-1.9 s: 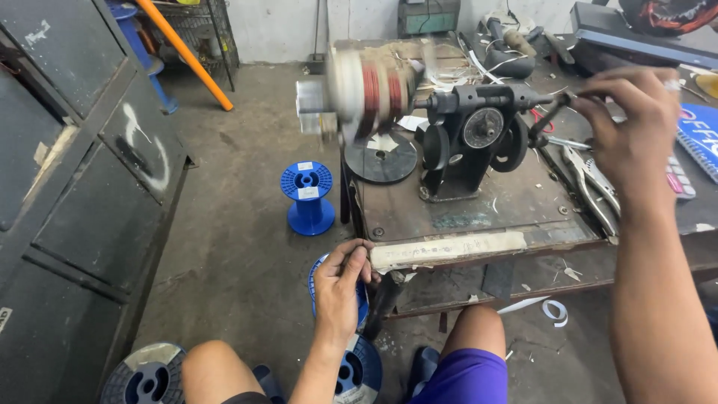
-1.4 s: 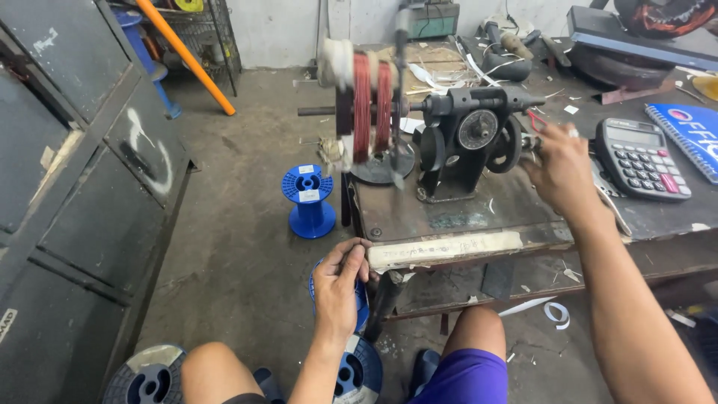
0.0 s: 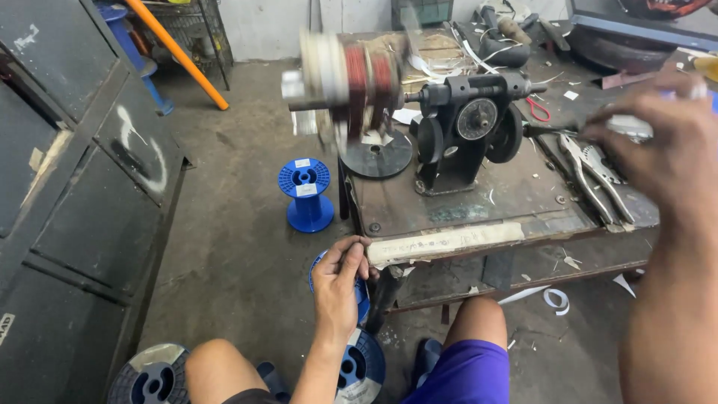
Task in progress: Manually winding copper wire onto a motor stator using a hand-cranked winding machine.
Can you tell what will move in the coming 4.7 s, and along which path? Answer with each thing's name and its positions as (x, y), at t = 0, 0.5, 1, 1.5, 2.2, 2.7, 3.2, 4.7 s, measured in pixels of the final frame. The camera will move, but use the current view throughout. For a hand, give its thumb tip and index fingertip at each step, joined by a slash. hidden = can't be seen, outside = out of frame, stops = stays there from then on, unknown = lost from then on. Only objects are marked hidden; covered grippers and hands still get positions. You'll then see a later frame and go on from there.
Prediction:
black winding machine crank handle: (558, 128) (538, 112) (525, 144) (549, 100) (535, 158) (546, 100) (527, 151) (551, 150)
coil former wound with copper wire: (357, 84) (358, 93) (355, 99) (363, 86) (362, 104) (367, 88) (366, 84) (363, 102)
right hand: (579, 134)/(596, 116) (524, 105)/(534, 99) (515, 168)/(522, 161) (564, 90)/(575, 82) (542, 186)/(539, 179) (564, 87)/(571, 76) (524, 178)/(521, 160) (567, 162)/(569, 156)

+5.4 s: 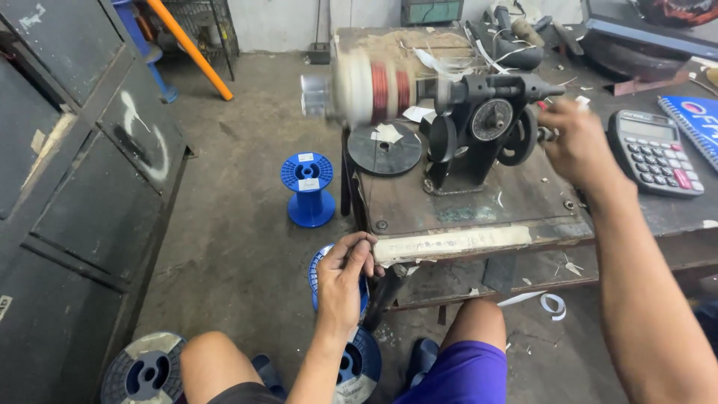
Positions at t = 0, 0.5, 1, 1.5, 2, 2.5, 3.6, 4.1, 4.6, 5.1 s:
black winding machine crank handle: (545, 132) (571, 138) (549, 118) (539, 162) (569, 119) (548, 131) (568, 112) (546, 108) (544, 130) (532, 151)
right hand: (544, 141)/(532, 126) (602, 145)/(595, 139) (537, 111)/(540, 103) (538, 186)/(537, 174) (592, 102)/(601, 95) (558, 141)/(534, 123) (591, 96)/(594, 91) (560, 89)/(559, 82) (539, 143)/(544, 125) (529, 176)/(530, 162)

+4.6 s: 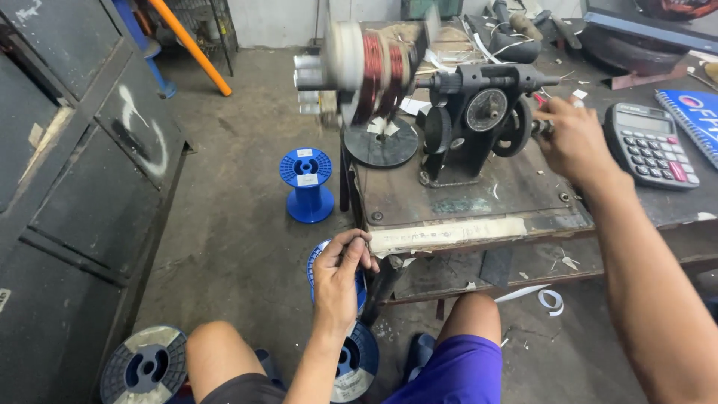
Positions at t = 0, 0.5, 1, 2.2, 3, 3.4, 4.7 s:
black winding machine crank handle: (542, 125) (530, 145) (538, 153) (561, 134) (563, 107) (557, 101) (538, 125)
coil former wound with copper wire: (370, 71) (365, 75) (363, 95) (355, 89) (365, 97) (367, 73) (359, 96)
right hand: (537, 137)/(542, 120) (527, 170)/(528, 157) (551, 179)/(547, 166) (600, 135)/(587, 134) (594, 93)/(588, 91) (583, 85)/(580, 77) (551, 141)/(526, 118)

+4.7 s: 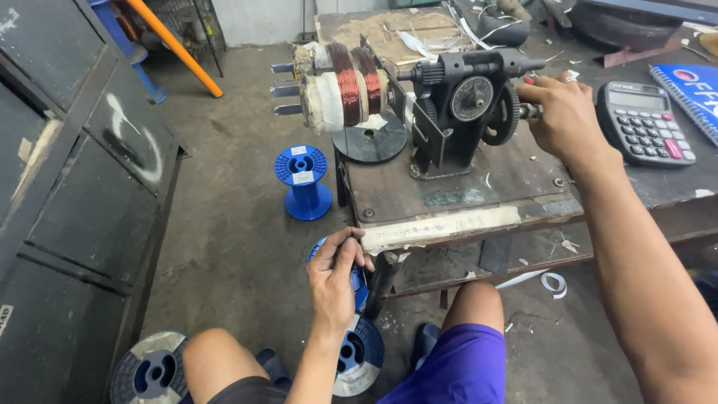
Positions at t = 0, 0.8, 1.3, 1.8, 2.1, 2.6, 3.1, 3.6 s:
black winding machine crank handle: (527, 108) (524, 117) (518, 129) (522, 135) (528, 137) (541, 131) (548, 125) (551, 101)
coil former wound with copper wire: (344, 89) (340, 80) (334, 67) (340, 76) (344, 88) (343, 73) (340, 85) (335, 76)
right hand: (542, 123)/(516, 101) (517, 134)/(513, 136) (514, 155)/(521, 143) (544, 166)/(525, 151) (546, 161)/(535, 150) (568, 148)/(558, 141) (583, 130)/(573, 124) (591, 85)/(579, 92)

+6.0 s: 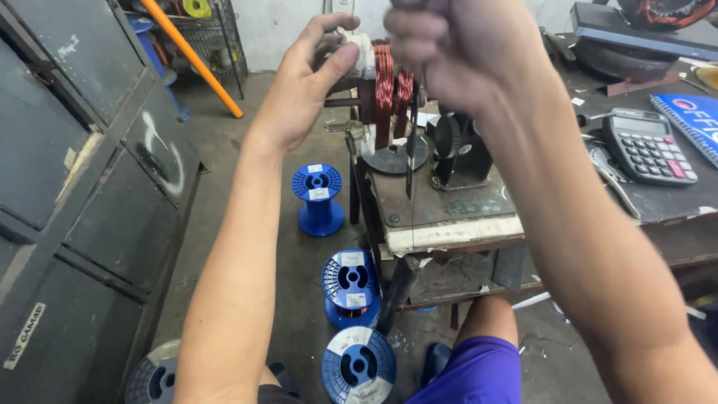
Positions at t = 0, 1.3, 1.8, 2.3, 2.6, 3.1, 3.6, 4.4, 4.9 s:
black winding machine crank handle: (592, 119) (592, 119) (566, 124) (557, 123) (557, 119) (552, 107) (540, 107) (535, 148) (537, 158)
coil former wound with copper wire: (381, 90) (378, 93) (379, 93) (383, 94) (384, 102) (393, 106) (394, 107) (388, 102) (387, 99)
thin copper wire strand: hidden (364, 226) (368, 206) (372, 182) (375, 224) (375, 235) (374, 234) (372, 236) (373, 262)
left hand: (358, 50)/(359, 25) (361, 75)/(359, 86) (359, 86)/(352, 96) (369, 205)/(377, 208) (375, 249)/(384, 249) (375, 256)/(382, 258) (374, 257)/(380, 261) (373, 257)/(378, 262) (373, 297)/(382, 298)

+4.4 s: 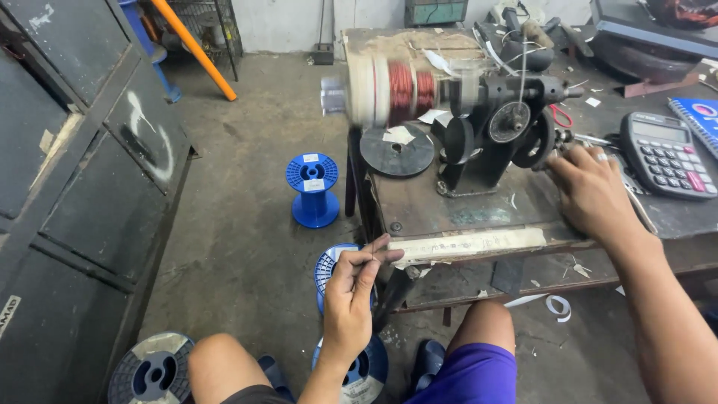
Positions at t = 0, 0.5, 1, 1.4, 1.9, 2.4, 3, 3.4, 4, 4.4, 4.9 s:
black winding machine crank handle: (553, 150) (555, 161) (562, 140) (565, 139) (560, 142) (548, 154) (555, 164) stops
thin copper wire strand: (372, 240) (373, 269) (375, 283) (375, 244) (374, 237) (368, 282) (363, 271) (373, 266) (373, 266) (372, 265) (370, 259)
left hand: (373, 264)/(378, 268) (371, 307)/(381, 309) (404, 403)/outside outside/(381, 402) (364, 384)/(374, 388) (372, 334)/(376, 340) (363, 294)/(366, 306) (381, 322)/(386, 328) (384, 333)/(384, 346) (372, 308)/(372, 321) (370, 297)/(378, 306)
right hand: (558, 181)/(549, 165) (565, 191)/(560, 172) (550, 167)/(554, 168) (553, 165)/(559, 169) (550, 169)/(547, 165) (555, 186)/(550, 164) (567, 187)/(561, 179) (568, 188)/(560, 172) (564, 187)/(559, 179) (557, 189)/(562, 179) (564, 190)/(564, 179)

